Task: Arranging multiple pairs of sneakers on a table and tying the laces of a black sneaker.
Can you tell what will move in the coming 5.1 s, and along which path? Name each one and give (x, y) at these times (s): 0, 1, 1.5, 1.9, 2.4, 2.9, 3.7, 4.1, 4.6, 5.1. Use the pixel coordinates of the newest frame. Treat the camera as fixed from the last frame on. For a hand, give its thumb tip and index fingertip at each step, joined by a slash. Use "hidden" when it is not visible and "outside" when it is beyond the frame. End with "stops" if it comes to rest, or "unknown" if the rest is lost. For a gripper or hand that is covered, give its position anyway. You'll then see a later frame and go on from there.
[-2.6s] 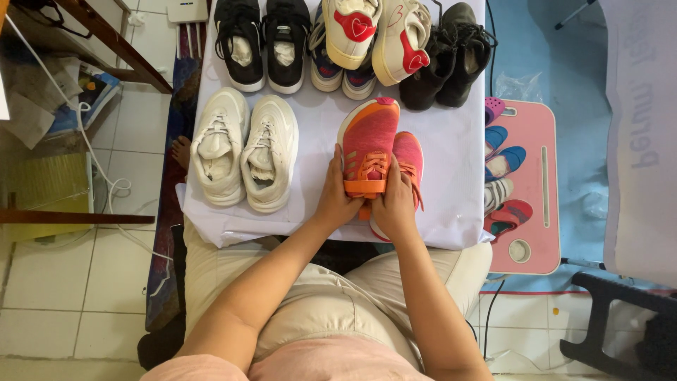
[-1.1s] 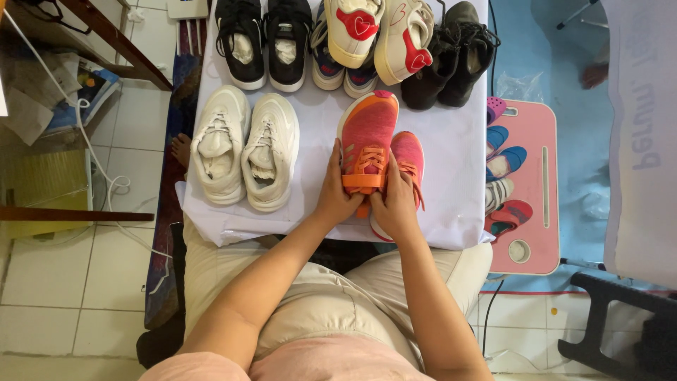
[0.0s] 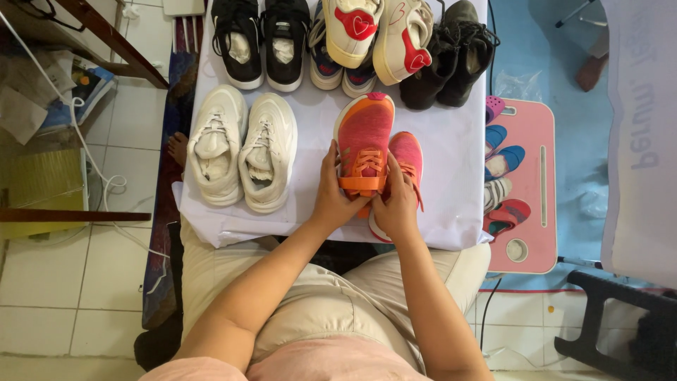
pink and orange sneaker: (364, 149) (366, 148) (365, 146) (365, 145) (364, 147) (353, 146) (333, 152) (329, 144) stops
pink and orange sneaker: (405, 175) (405, 175) (405, 175) (405, 175) (405, 175) (405, 175) (405, 175) (405, 175) (405, 175) (399, 161)
left hand: (375, 194)/(330, 141) (364, 187)/(333, 143) (367, 179)/(332, 141) (368, 182)/(334, 142) (367, 192)/(334, 144) (345, 175)/(331, 138) (335, 172)/(333, 133) (361, 173)/(371, 151) (368, 168)/(374, 152) (380, 174)/(377, 141)
right hand: (375, 197)/(389, 153) (377, 194)/(390, 154) (377, 193)/(385, 154) (377, 193)/(388, 153) (379, 194)/(388, 155) (366, 189)/(376, 159) (372, 185)/(371, 167) (427, 185)/(423, 176) (402, 193)/(426, 184) (405, 180)/(414, 159)

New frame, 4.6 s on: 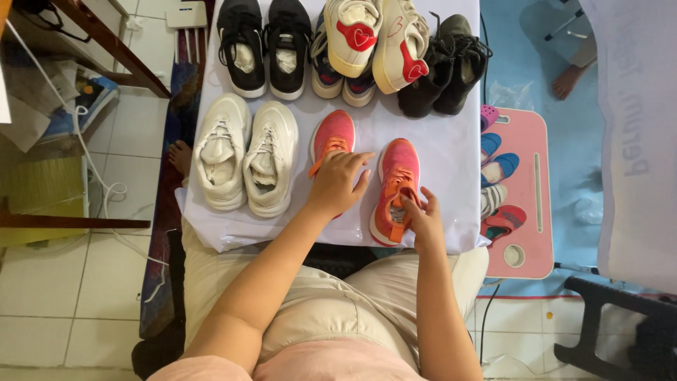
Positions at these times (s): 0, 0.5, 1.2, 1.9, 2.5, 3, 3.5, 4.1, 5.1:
pink and orange sneaker: (396, 190) (397, 161) (387, 165) (377, 162) (377, 153) (378, 151) (380, 154) (382, 149) (379, 159)
left hand: (368, 172)/(374, 156) (380, 177)/(377, 146) (380, 193)/(368, 133) (364, 195)/(364, 136) (364, 194)/(365, 134) (363, 195)/(370, 138) (359, 201)/(372, 140) (371, 193)/(372, 142) (359, 197)/(364, 136)
right hand: (401, 197)/(424, 189) (404, 184)/(412, 164) (385, 193)/(396, 168) (381, 196)/(392, 170) (375, 200)/(392, 168) (374, 196)/(392, 180) (373, 196)/(414, 175) (376, 197)/(423, 172) (381, 197)/(401, 171)

